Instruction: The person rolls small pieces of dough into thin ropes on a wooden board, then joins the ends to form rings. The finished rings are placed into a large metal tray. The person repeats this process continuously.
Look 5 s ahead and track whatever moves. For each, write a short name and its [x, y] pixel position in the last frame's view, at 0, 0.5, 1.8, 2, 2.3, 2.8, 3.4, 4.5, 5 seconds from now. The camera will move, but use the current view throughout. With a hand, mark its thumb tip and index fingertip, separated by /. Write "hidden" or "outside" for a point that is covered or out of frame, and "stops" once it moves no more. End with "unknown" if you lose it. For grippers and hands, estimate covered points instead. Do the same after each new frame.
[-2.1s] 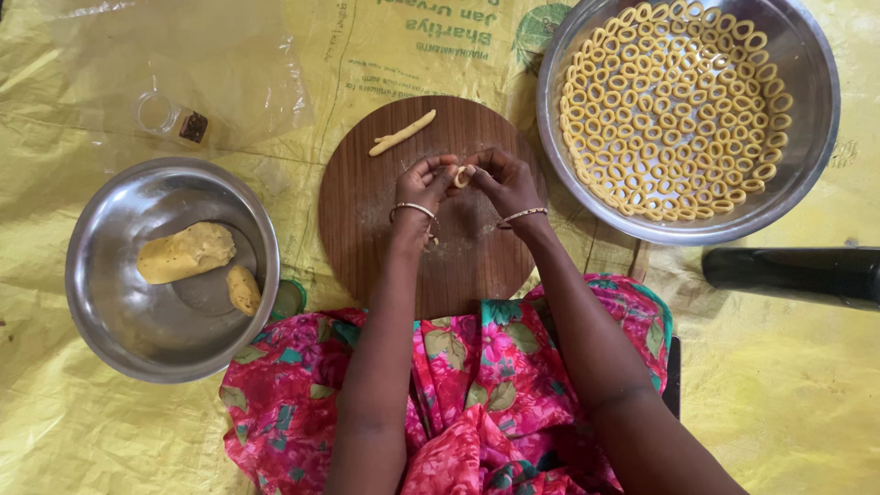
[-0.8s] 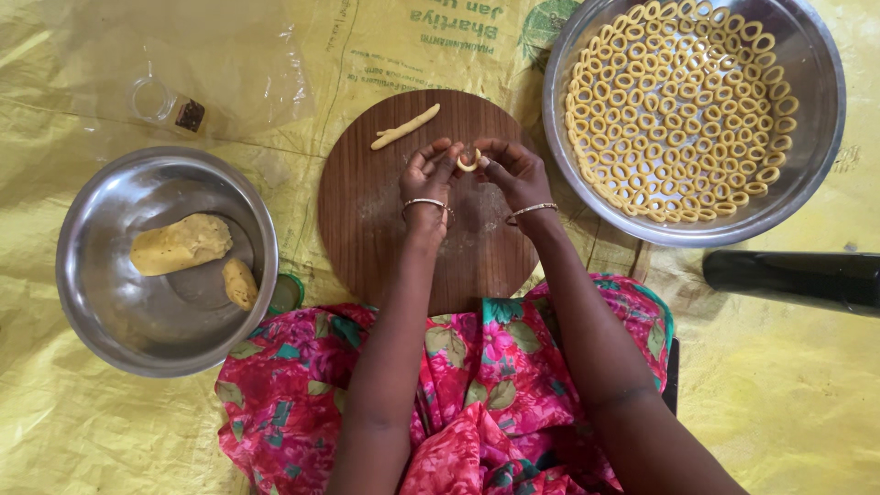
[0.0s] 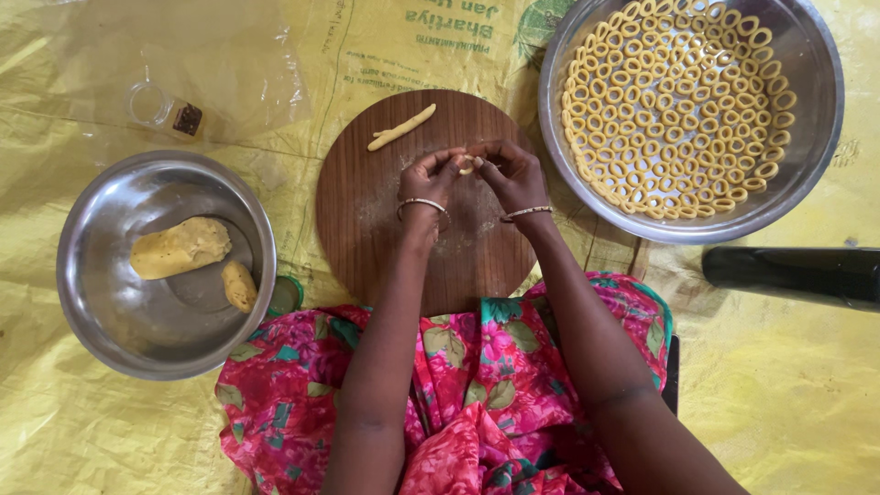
left hand: [460, 157]/[461, 150] [458, 161]/[460, 157] [456, 165]/[455, 157] [452, 162]/[451, 157] [455, 164]/[452, 155] [456, 166]/[453, 153] [456, 162]/[456, 154] [577, 139]/[589, 134] [571, 149]/[582, 145]
right hand: [477, 162]/[474, 154] [473, 168]/[472, 158] [479, 163]/[474, 159] [473, 169]/[469, 161] [477, 166]/[474, 154] [480, 164]/[476, 153] [480, 166]/[478, 153] [677, 91]/[671, 83] [671, 88]/[667, 81]

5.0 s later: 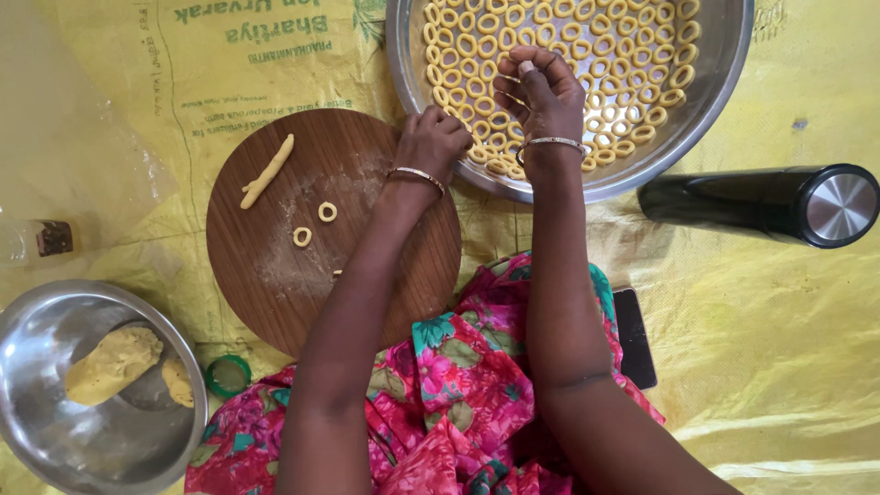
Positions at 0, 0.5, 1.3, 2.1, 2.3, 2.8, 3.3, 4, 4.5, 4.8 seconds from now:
dough ring: [327, 212] [327, 212] [327, 212] [327, 212] [325, 217] [434, 123] hidden hidden hidden hidden
left hand: [458, 149]/[468, 141] [453, 149]/[467, 140] [456, 152]/[469, 148] [316, 215]/[312, 207] [314, 219]/[310, 211] [427, 128]/[431, 116] [444, 131]/[454, 124] [445, 130]/[455, 124] [446, 133]/[452, 125] [447, 135]/[449, 133]
right hand: [526, 64]/[519, 56] [519, 68]/[511, 60] [512, 74]/[504, 66] [497, 89]/[490, 82] [497, 88]/[489, 81] [503, 82]/[495, 75] [501, 81]/[493, 75] [498, 83]/[490, 77] stops

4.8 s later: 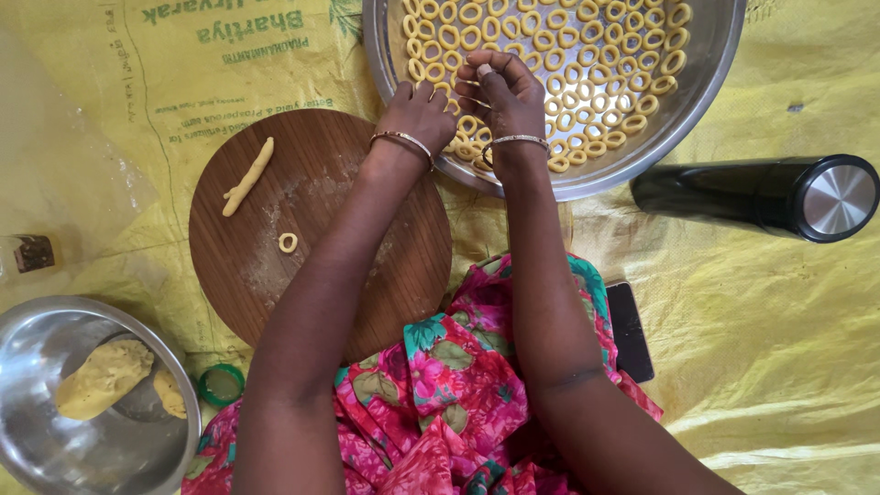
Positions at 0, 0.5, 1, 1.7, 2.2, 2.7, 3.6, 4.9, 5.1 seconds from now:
dough ring: [287, 242] [287, 242] [287, 242] [295, 246] [398, 114] hidden hidden hidden hidden
left hand: [437, 126]/[440, 123] [433, 125]/[441, 118] [418, 122]/[432, 102] [293, 241]/[291, 234] [397, 119]/[397, 100] [429, 106]/[435, 101] [411, 116]/[424, 107] stops

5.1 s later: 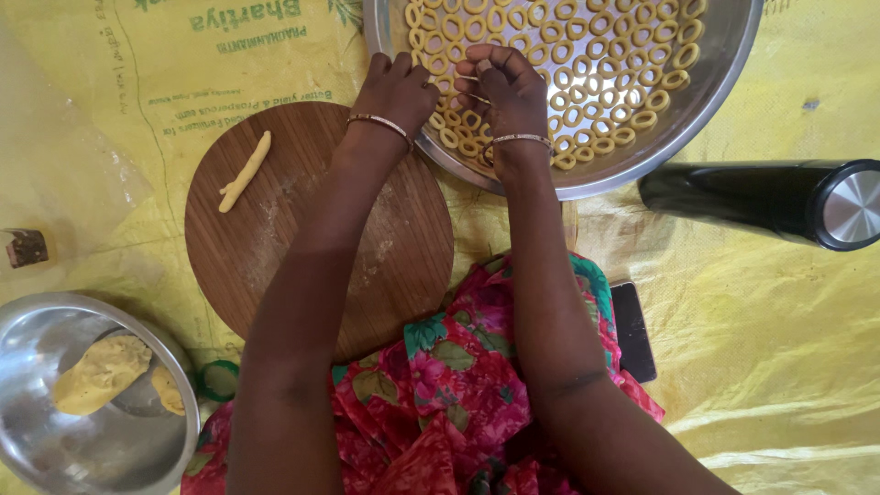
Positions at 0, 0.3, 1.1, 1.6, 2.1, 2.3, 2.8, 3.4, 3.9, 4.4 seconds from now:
large metal tray of dough rings: [562, 36] [562, 36] [562, 36] [570, 46] [551, 41] [545, 37] [541, 39] [543, 33] [561, 41] [552, 80]
left hand: [413, 104]/[424, 95] [409, 106]/[424, 90] [385, 95]/[374, 85] [415, 97]/[405, 92] [419, 125]/[405, 123] [393, 87]/[385, 77] [461, 181]/[414, 162] [422, 133]/[373, 90] [390, 79]/[355, 26] [344, 282]/[344, 267]
right hand: [484, 64]/[473, 56] [484, 63]/[475, 54] [493, 69]/[482, 61] [489, 85]/[479, 75] [494, 88]/[483, 80] [492, 89]/[481, 81] [504, 82]/[495, 72] [507, 79]/[496, 67] [506, 71]/[498, 60] [490, 91]/[480, 87]

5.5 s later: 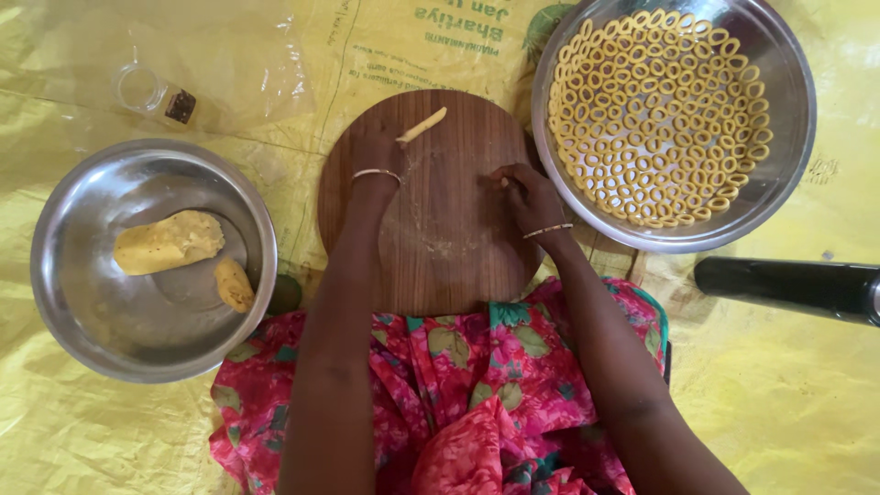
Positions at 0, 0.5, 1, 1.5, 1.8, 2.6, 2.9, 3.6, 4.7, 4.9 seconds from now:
dough rope: [417, 129] [433, 213] [440, 211] [449, 182] hidden hidden hidden [461, 182] [441, 179] [449, 194]
left hand: [403, 143]/[399, 139] [425, 203]/[423, 195] [431, 207]/[424, 180] [411, 211]/[394, 178] [415, 232]/[362, 185] [418, 238]/[358, 187] [415, 233]/[359, 185] [411, 230]/[365, 182] [412, 226]/[362, 177] [415, 225]/[363, 175]
right hand: [510, 184]/[500, 176] [454, 222]/[443, 204] [453, 205]/[439, 182] [451, 189]/[444, 162] [454, 232]/[458, 191] [424, 263]/[427, 212] [402, 182]/[397, 137] [464, 196]/[457, 188] [449, 176]/[447, 160] [469, 221]/[464, 192]

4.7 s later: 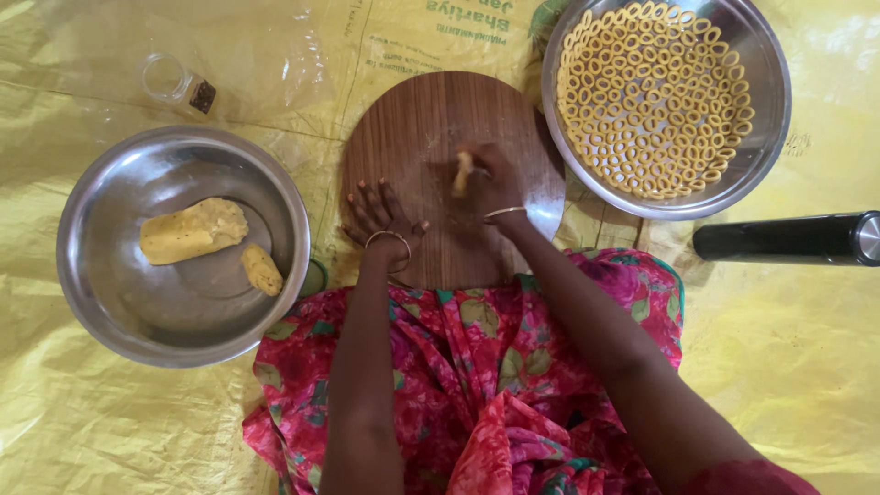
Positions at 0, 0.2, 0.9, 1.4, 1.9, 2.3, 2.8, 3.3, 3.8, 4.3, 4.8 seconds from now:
dough rope: [462, 173] [470, 187] [486, 195] [480, 187] [473, 179] [487, 186] [505, 195] [480, 206] [471, 200] [475, 212] [480, 202]
left hand: [428, 224]/[380, 180] [431, 224]/[381, 178] [430, 226]/[381, 182] [428, 226]/[379, 181] [429, 225]/[381, 181] [434, 225]/[386, 182] [436, 223]/[402, 182] [531, 309]/[527, 275] [542, 311]/[538, 282] [539, 244]/[538, 220] [530, 276]/[530, 255]
right hand: [468, 172]/[465, 158] [487, 213]/[483, 186] [460, 240]/[454, 203] [415, 146]/[420, 104] [475, 183]/[472, 165] [437, 143]/[437, 99] [480, 237]/[476, 202] [480, 212]/[477, 197] [471, 210]/[470, 194] [479, 220]/[477, 207] [482, 212]/[481, 197]

